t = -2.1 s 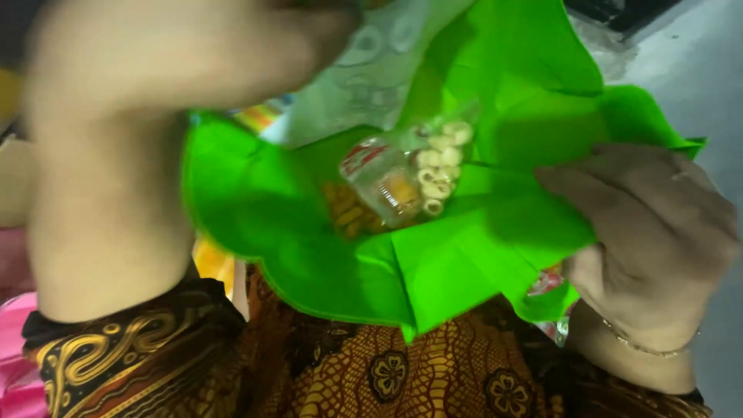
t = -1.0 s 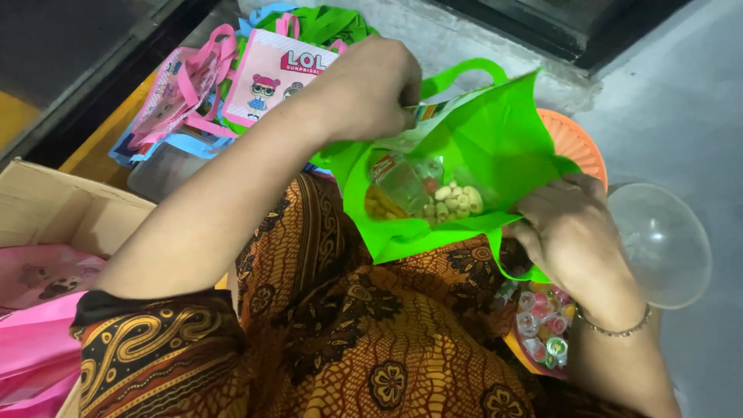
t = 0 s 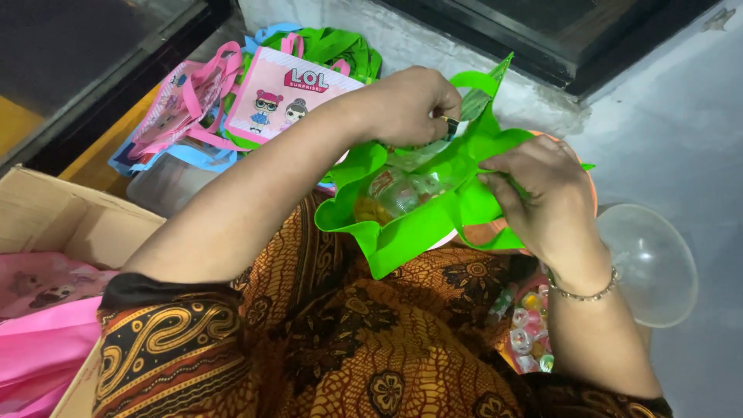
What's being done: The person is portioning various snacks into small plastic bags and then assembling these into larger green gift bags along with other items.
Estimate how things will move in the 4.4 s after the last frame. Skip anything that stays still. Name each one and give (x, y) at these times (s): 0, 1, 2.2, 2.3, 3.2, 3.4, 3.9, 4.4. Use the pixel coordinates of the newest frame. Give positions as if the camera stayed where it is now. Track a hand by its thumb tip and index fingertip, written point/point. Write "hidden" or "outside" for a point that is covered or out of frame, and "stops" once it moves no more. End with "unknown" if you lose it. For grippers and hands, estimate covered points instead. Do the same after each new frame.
green Keroppi gift bag: (441, 192) (426, 204) (429, 209) (429, 213) (432, 183) (420, 177) (433, 175) (416, 162)
left hand: (433, 131)/(436, 136) (446, 144)/(440, 152) (468, 174)/(440, 157) (458, 182)/(435, 155) (387, 101)/(370, 76) (335, 171)/(314, 153) (385, 202)/(375, 203) (390, 233)/(385, 236)
right hand: (488, 183)/(488, 172) (479, 155)/(491, 150) (489, 158)/(496, 149) (488, 156)/(494, 147) (494, 160)/(490, 134) (491, 157)/(488, 148) (489, 152)/(493, 139) (421, 239)/(406, 194)

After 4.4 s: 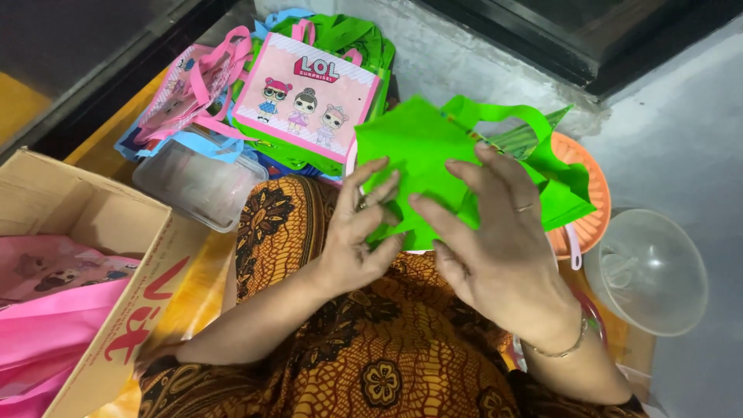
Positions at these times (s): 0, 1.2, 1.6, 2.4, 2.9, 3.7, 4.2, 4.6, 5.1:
green Keroppi gift bag: (435, 163) (437, 195) (447, 194) (440, 190) (448, 201) (464, 200) (495, 223) (460, 221) (459, 242)
left hand: (403, 233)/(398, 236) (371, 208)/(367, 193) (381, 185)/(379, 180) (399, 201)/(391, 190) (406, 181)/(403, 170) (379, 178)/(378, 162) (540, 210)/(541, 184) (535, 199)/(527, 168) (547, 240)/(544, 216)
right hand: (437, 242)/(426, 196) (456, 199)/(471, 186) (451, 163)/(467, 163) (448, 146)/(459, 152) (463, 196)/(495, 165) (526, 226)/(539, 207) (536, 241)/(530, 240) (512, 246)/(507, 232) (541, 234)/(525, 235)

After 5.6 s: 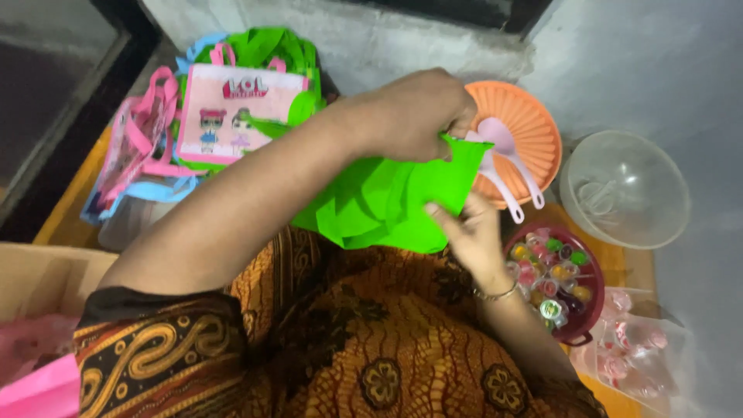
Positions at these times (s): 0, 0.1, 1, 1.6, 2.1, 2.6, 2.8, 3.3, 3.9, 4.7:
green Keroppi gift bag: (395, 197) (390, 200) (379, 202) (363, 178) (367, 181) (375, 185) (381, 194) (374, 200) (379, 183) (344, 154)
left hand: (445, 157)/(440, 140) (441, 157)/(442, 140) (436, 146)/(448, 141) (300, 180)/(290, 123) (308, 161)/(299, 154) (320, 160)/(314, 153) (333, 204)/(330, 158) (364, 111)/(358, 83) (296, 185)/(307, 157) (294, 160)/(305, 165)
right hand: (438, 203)/(436, 191) (424, 217)/(426, 205) (413, 188)/(436, 144) (446, 155)/(450, 140) (449, 156)/(453, 140) (475, 128)/(472, 140) (464, 122)/(462, 141) (467, 143)/(466, 151) (475, 127)/(469, 139) (402, 150)/(411, 119)

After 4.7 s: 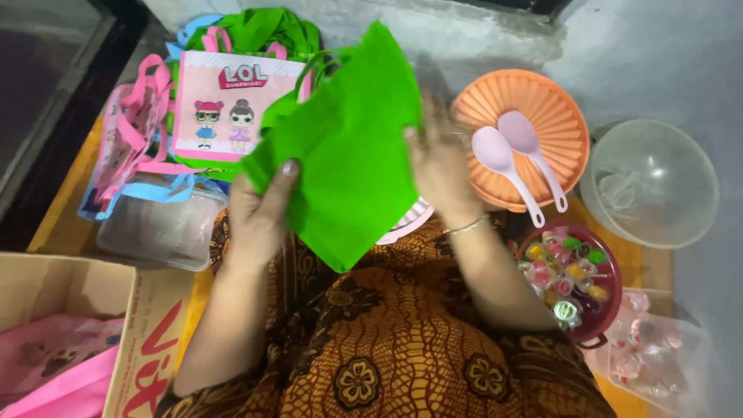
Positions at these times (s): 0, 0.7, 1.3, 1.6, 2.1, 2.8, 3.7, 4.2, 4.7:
green Keroppi gift bag: (342, 151) (356, 154) (359, 157) (366, 151) (332, 137) (345, 117) (322, 126) (330, 131) (332, 134)
dark feather duster: hidden hidden (595, 215) (644, 203) (470, 151) (346, 168) (434, 132) (435, 131) (439, 139)
left hand: (287, 162)/(299, 167) (290, 172)/(303, 191) (332, 211)/(325, 189) (309, 173)/(328, 184) (270, 146)/(286, 144) (261, 155)/(295, 143) (252, 155)/(281, 132) (271, 153)/(276, 141) (276, 147)/(255, 127)
right hand: (405, 141)/(414, 107) (482, 242)/(512, 243) (600, 277)/(591, 275) (585, 281)/(584, 270) (477, 224)/(469, 237) (429, 271)/(436, 273) (455, 231)/(452, 241) (458, 211)/(456, 219) (457, 225)/(458, 228)

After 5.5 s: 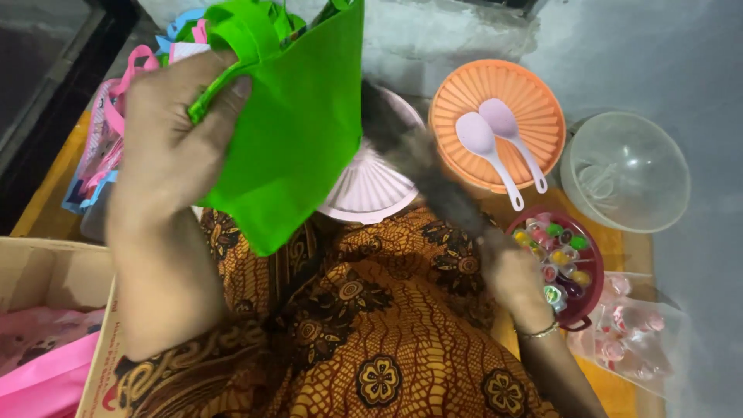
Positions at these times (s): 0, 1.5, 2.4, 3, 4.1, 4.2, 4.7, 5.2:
green Keroppi gift bag: (284, 128) (312, 105) (311, 111) (345, 95) (307, 112) (290, 121) (307, 133) (304, 142)
dark feather duster: (424, 168) (390, 173) (361, 121) (339, 135) (309, 140) (383, 121) (349, 126) (333, 136)
left hand: (240, 96)/(249, 95) (399, 158)/(341, 112) (353, 159)/(321, 119) (265, 119)/(295, 118) (232, 143)/(269, 138) (221, 139)/(272, 137) (240, 132)/(270, 142) (279, 127)/(295, 130)
right hand: (483, 248)/(488, 248) (434, 267)/(427, 254) (411, 235)/(401, 240) (423, 237)/(425, 241) (414, 244)/(408, 218) (432, 226)/(430, 203) (428, 234)/(421, 208) (408, 246)/(402, 218)

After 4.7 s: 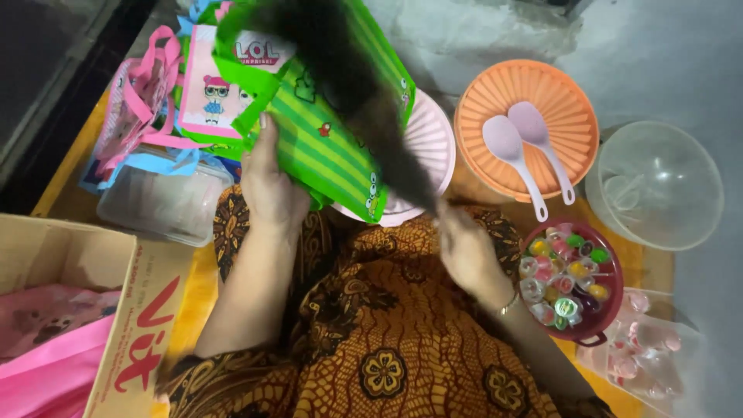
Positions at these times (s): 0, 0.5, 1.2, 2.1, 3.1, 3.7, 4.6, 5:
green Keroppi gift bag: (325, 116) (321, 126) (320, 114) (299, 122) (295, 111) (310, 102) (316, 82) (315, 112)
dark feather duster: (366, 110) (350, 121) (382, 100) (382, 105) (382, 111) (400, 105) (408, 117) (354, 113)
left hand: (256, 113)/(285, 124) (296, 109)/(311, 112) (257, 113)/(302, 110) (241, 122)/(293, 107) (234, 99)/(279, 111) (289, 103)/(284, 100) (302, 117)/(298, 104) (293, 91)/(289, 91)
right hand: (443, 226)/(437, 200) (422, 239)/(417, 209) (425, 220)/(423, 201) (434, 234)/(427, 201) (417, 218)/(416, 196) (423, 221)/(425, 185) (424, 218)/(425, 192) (411, 236)/(407, 202)

